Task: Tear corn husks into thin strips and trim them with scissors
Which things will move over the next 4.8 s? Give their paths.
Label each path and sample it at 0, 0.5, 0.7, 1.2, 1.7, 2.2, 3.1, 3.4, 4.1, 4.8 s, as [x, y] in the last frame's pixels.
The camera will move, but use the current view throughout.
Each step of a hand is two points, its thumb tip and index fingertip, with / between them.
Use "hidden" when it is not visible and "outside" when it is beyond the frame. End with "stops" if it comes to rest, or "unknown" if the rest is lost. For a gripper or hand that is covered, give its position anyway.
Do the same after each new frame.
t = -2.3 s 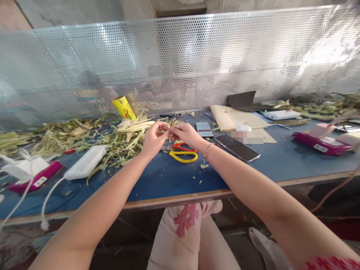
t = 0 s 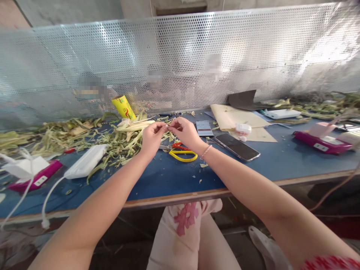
thin pale corn husk strip: [168, 126] [168, 126] [169, 126] [182, 119] [182, 116] [176, 119] hidden hidden hidden hidden
left hand: [168, 126]/[167, 127] [168, 127]/[161, 123] [169, 126]/[162, 124] [173, 129]/[168, 128] [170, 123]/[168, 120] [173, 131]/[169, 127] unknown
right hand: [169, 128]/[171, 128] [168, 126]/[171, 127] [169, 125]/[172, 126] [182, 116]/[186, 119] [182, 114]/[186, 117] [177, 117]/[179, 119] [175, 120]/[175, 120] [175, 122]/[174, 122] [180, 115]/[185, 112] [177, 118]/[182, 117]

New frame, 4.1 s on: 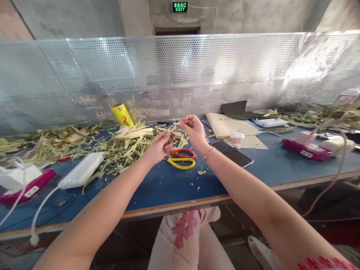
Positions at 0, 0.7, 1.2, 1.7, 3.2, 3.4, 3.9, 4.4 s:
left hand: [173, 133]/[175, 135] [174, 135]/[175, 137] [173, 134]/[175, 140] [172, 133]/[176, 143] [173, 132]/[173, 138] [171, 131]/[172, 138] [169, 131]/[171, 137] [173, 137]/[170, 144]
right hand: [179, 124]/[184, 121] [176, 127]/[181, 126] [175, 128]/[179, 128] [173, 129]/[178, 129] [178, 133]/[178, 138] [177, 134]/[177, 139] [175, 129]/[176, 124] [170, 133]/[174, 134]

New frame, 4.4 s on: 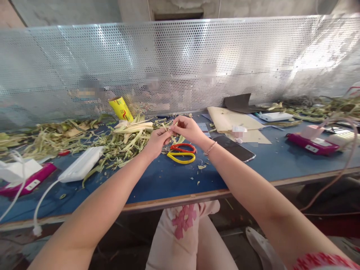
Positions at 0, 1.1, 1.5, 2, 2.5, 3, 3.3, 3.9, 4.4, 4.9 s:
left hand: [173, 131]/[169, 138] [170, 129]/[169, 132] [172, 129]/[169, 131] [172, 128]/[169, 132] [171, 129]/[168, 133] [173, 132]/[171, 134] [173, 133]/[171, 133] [172, 134]/[172, 129] [174, 131]/[172, 131] [174, 132]/[171, 127]
right hand: [169, 127]/[173, 128] [175, 127]/[174, 132] stops

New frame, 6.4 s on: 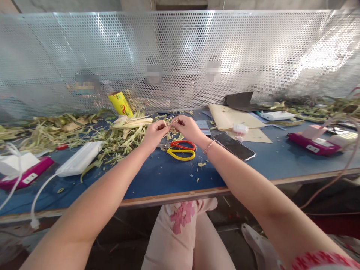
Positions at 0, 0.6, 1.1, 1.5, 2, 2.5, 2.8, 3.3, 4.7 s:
scissors with red and yellow handles: [178, 150] [178, 150] [178, 150] [178, 150] [174, 155] [174, 157] [177, 163] [178, 163] [182, 159]
thin pale corn husk strip: [169, 124] [153, 118] [146, 115] [149, 127] [150, 130] [145, 120] [138, 115] [145, 116] hidden
left hand: [172, 125]/[167, 130] [155, 117]/[150, 123] [148, 115]/[144, 123] [151, 127]/[148, 131] [153, 132]/[150, 136] [146, 119]/[143, 124] [139, 114]/[138, 119] [146, 115]/[145, 120] [167, 125]/[164, 128]
right hand: [173, 124]/[172, 126] [181, 149]/[184, 149] [190, 126]/[184, 127] [173, 135]/[168, 138] [168, 146]/[159, 147] [159, 144]/[158, 147] [161, 151]/[158, 154] [159, 150]/[155, 150] [174, 125]/[171, 125]

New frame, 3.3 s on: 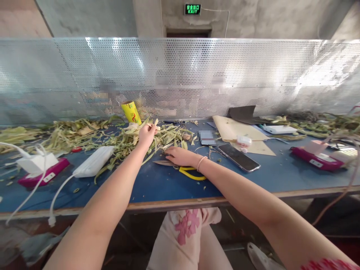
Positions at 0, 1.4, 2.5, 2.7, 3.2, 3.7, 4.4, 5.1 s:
left hand: [157, 124]/[155, 128] [176, 133]/[173, 136] [178, 133]/[175, 134] [178, 132]/[174, 135] [177, 134]/[174, 135] [183, 141]/[179, 145] [181, 136]/[177, 137] [179, 135]/[178, 135]
right hand: [167, 156]/[163, 156] [183, 134]/[180, 133] [184, 132]/[184, 130] [180, 134]/[181, 133] [179, 135]/[178, 134] [182, 135]/[179, 138] [182, 137]/[179, 137] [181, 137]/[177, 133]

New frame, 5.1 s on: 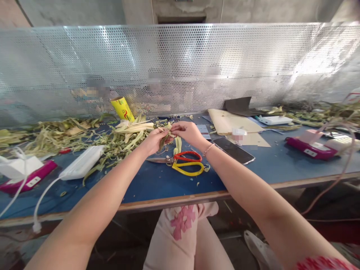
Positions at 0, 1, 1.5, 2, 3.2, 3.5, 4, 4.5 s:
right hand: [173, 133]/[169, 129] [174, 133]/[175, 134] [170, 129]/[174, 132] [171, 130]/[173, 132] [172, 131]/[173, 133] [172, 130]/[173, 131] [173, 128]/[173, 129] [174, 129]/[170, 130]

